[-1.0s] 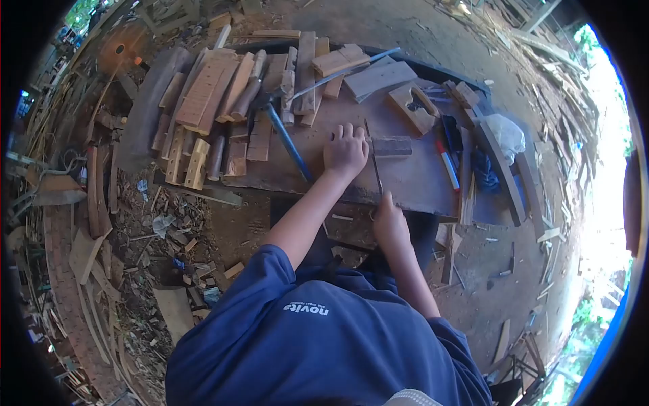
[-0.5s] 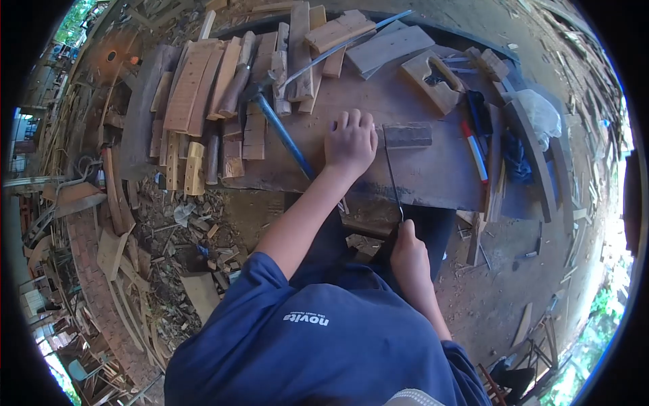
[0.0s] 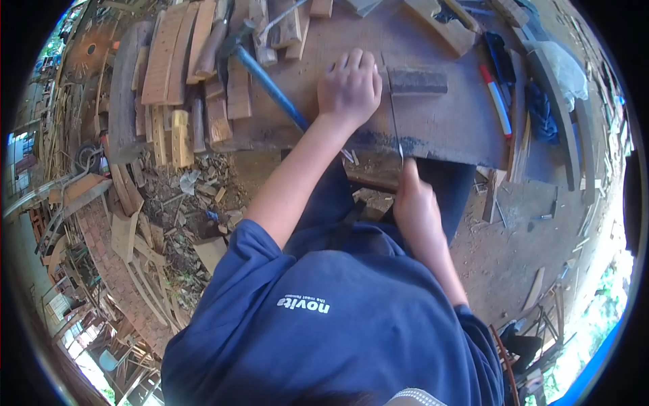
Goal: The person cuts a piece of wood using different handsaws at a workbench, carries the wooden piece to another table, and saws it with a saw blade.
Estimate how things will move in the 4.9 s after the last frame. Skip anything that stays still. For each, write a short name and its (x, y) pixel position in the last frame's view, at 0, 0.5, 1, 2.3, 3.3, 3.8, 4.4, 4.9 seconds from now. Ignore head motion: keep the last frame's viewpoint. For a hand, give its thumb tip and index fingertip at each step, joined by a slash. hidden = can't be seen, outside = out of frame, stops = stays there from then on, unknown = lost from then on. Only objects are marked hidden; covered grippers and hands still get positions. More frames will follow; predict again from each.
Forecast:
small wooden block: (398, 81) (395, 84) (395, 85) (398, 77) (399, 53) (389, 49) (402, 57) (412, 64)
thin metal saw blade: (393, 117) (391, 97) (396, 132) (399, 105) (395, 70) (407, 99) (405, 100) (403, 105)
left hand: (374, 69)/(368, 68) (372, 72)/(366, 70) (371, 71)/(362, 66) (375, 70)/(367, 62) (369, 18)/(354, 36) (371, 33)/(359, 37) (378, 44)/(368, 44) (377, 40)/(368, 45)
right hand: (404, 182)/(408, 178) (404, 165)/(407, 164) (401, 184)/(404, 182) (411, 172)/(413, 166) (412, 124)/(414, 117) (419, 159)/(421, 158) (413, 156)/(417, 155) (408, 157)/(411, 158)

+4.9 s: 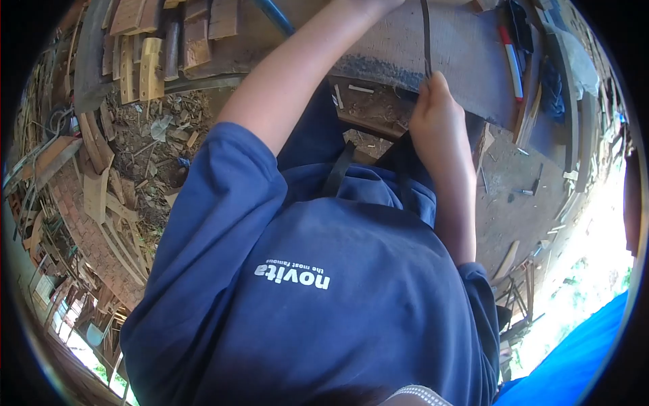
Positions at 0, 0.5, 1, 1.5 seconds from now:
small wooden block: (436, 2) (428, 4) (419, 6) (418, 18)
thin metal saw blade: (427, 36) (442, 52) (457, 70) (450, 57)

